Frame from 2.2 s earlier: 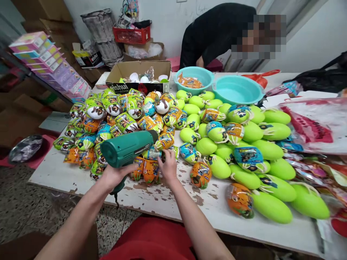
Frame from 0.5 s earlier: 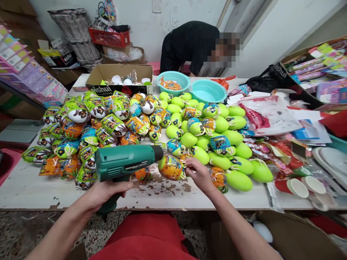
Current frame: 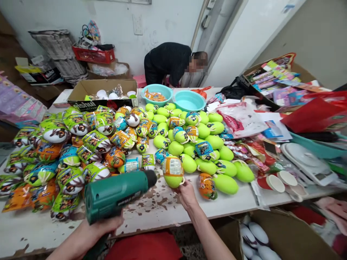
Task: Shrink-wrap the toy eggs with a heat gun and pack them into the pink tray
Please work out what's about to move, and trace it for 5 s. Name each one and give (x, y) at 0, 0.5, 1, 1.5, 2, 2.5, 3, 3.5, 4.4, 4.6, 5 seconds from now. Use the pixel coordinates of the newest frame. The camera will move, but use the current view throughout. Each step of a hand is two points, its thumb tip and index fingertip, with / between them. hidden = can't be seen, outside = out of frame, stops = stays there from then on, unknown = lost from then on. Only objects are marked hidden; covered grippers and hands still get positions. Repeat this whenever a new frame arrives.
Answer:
green heat gun: (118, 194) (139, 187) (151, 186) (143, 166) (128, 179) (122, 159) (127, 171) (121, 177) (111, 216) (118, 214) (117, 210)
green egg with orange sleeve: (173, 171) (176, 170) (206, 131) stops
green egg with blue sleeve: (162, 156) (162, 156) (162, 156) (162, 156) (165, 154) (165, 157) (168, 152) (164, 158) stops
white egg with green sleeve: (148, 162) (148, 162) (148, 162) (148, 162) (148, 162) (148, 162) (148, 162) (146, 159) (151, 165) (153, 165) (161, 160)
left hand: (125, 213)/(121, 220) (146, 199)/(142, 204) (158, 201)/(151, 206) (151, 180)/(148, 182) (136, 190)/(133, 194) (134, 178)/(132, 184) (133, 186)/(129, 190) (128, 190)/(126, 194) (117, 225)/(118, 224) (131, 231)/(130, 225) (126, 224)/(126, 221)
right hand: (173, 181)/(176, 177) (189, 172)/(191, 171) (213, 135)/(214, 132) (178, 163)/(176, 159) (171, 157)/(172, 157) (171, 160)/(173, 158) (175, 153)/(176, 152) (155, 170)/(153, 163) (161, 171)/(162, 169) (162, 172)/(163, 170) (168, 168)/(168, 167)

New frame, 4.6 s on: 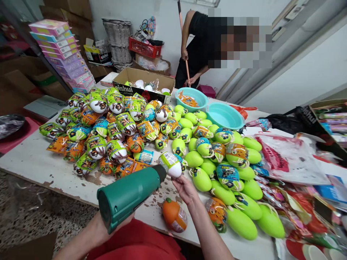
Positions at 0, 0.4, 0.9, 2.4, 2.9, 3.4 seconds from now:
green heat gun: (129, 194) (128, 190) (130, 180) (109, 195) (109, 185) (108, 175)
white egg with green sleeve: (170, 165) (181, 163) (180, 188) (184, 136) stops
orange carrot-shaped egg: (174, 215) (174, 215) (174, 215) (186, 183) (189, 182) (189, 182)
orange carrot-shaped egg: (144, 174) (144, 174) (144, 174) (144, 174) (137, 174) (144, 185)
left hand: (137, 216)/(136, 209) (132, 207)/(132, 204) (136, 205)/(133, 209) (109, 210)/(110, 198) unknown
right hand: (175, 176)/(177, 174) (183, 175)/(183, 174) (191, 178)/(190, 173) (182, 185)/(191, 178) (141, 187)/(145, 178) (158, 192)/(155, 183)

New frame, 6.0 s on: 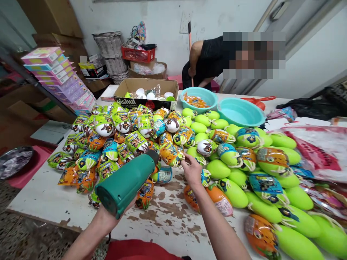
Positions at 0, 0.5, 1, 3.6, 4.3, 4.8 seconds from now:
green heat gun: hidden hidden (132, 179) (139, 182) (134, 203) hidden
green egg with orange sleeve: (171, 154) (180, 165) (182, 192) hidden (222, 178) (222, 178)
green egg with orange sleeve: (184, 137) (184, 137) (184, 137) (191, 174) (192, 176) (186, 198)
right hand: (182, 159)/(181, 154) (186, 173)/(186, 170) (197, 188)/(194, 182) (206, 170)/(200, 167) (196, 184)/(199, 179) (204, 196)/(202, 191)

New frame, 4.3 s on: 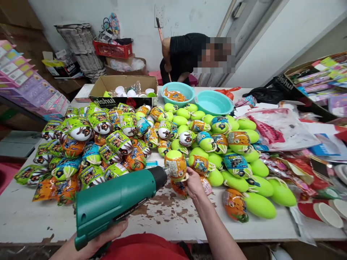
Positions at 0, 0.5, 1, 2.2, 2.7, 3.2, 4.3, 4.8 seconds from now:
green heat gun: (118, 201) hidden hidden (135, 130) (121, 156) (115, 187) (131, 179) (144, 150)
green egg with orange sleeve: (175, 165) (172, 187) (213, 173) (220, 161) stops
white egg with green sleeve: (165, 130) (165, 130) (165, 130) (166, 130) (169, 154) (176, 164) (187, 161) (183, 118)
right hand: (178, 172)/(181, 167) (186, 181)/(184, 177) (223, 182)/(225, 181) (170, 137)/(171, 135) (182, 153)/(178, 149) (175, 173)/(178, 169) (199, 163)/(199, 160) (192, 134)/(194, 129)

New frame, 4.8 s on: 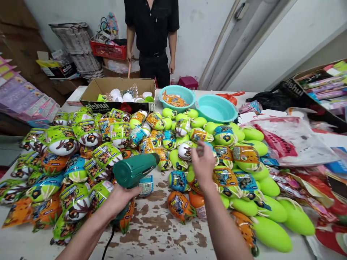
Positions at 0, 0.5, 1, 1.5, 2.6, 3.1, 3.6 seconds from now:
green heat gun: (134, 169) (121, 175) (122, 177) (99, 180) (88, 232) (86, 259) hidden
green egg with orange sleeve: (163, 158) (163, 158) (162, 163) (174, 172) (170, 192) (171, 213) (155, 224)
left hand: (143, 185)/(141, 185) (133, 190)/(125, 198) (130, 194)/(125, 200) (112, 206)/(113, 204) (88, 259)/(95, 246) outside unknown
right hand: (191, 149)/(194, 142) (166, 169)/(165, 160) (171, 166)/(166, 164) (181, 177)/(185, 172) (176, 203)/(181, 194) (180, 223)/(184, 214) (170, 223)/(165, 217)

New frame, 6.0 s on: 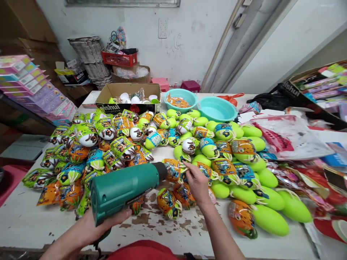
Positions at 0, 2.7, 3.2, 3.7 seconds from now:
green heat gun: (126, 188) (140, 190) (136, 181) (132, 188)
green egg with orange sleeve: (173, 170) (169, 162) stops
green egg with blue sleeve: (153, 140) (180, 169) (183, 174) (180, 178)
left hand: (128, 210)/(125, 211) (142, 208)/(140, 200) (137, 198)/(136, 194) (130, 207)/(125, 211)
right hand: (186, 170)/(182, 163) (187, 183)/(189, 172) (190, 186)/(183, 180) (192, 188)/(187, 183)

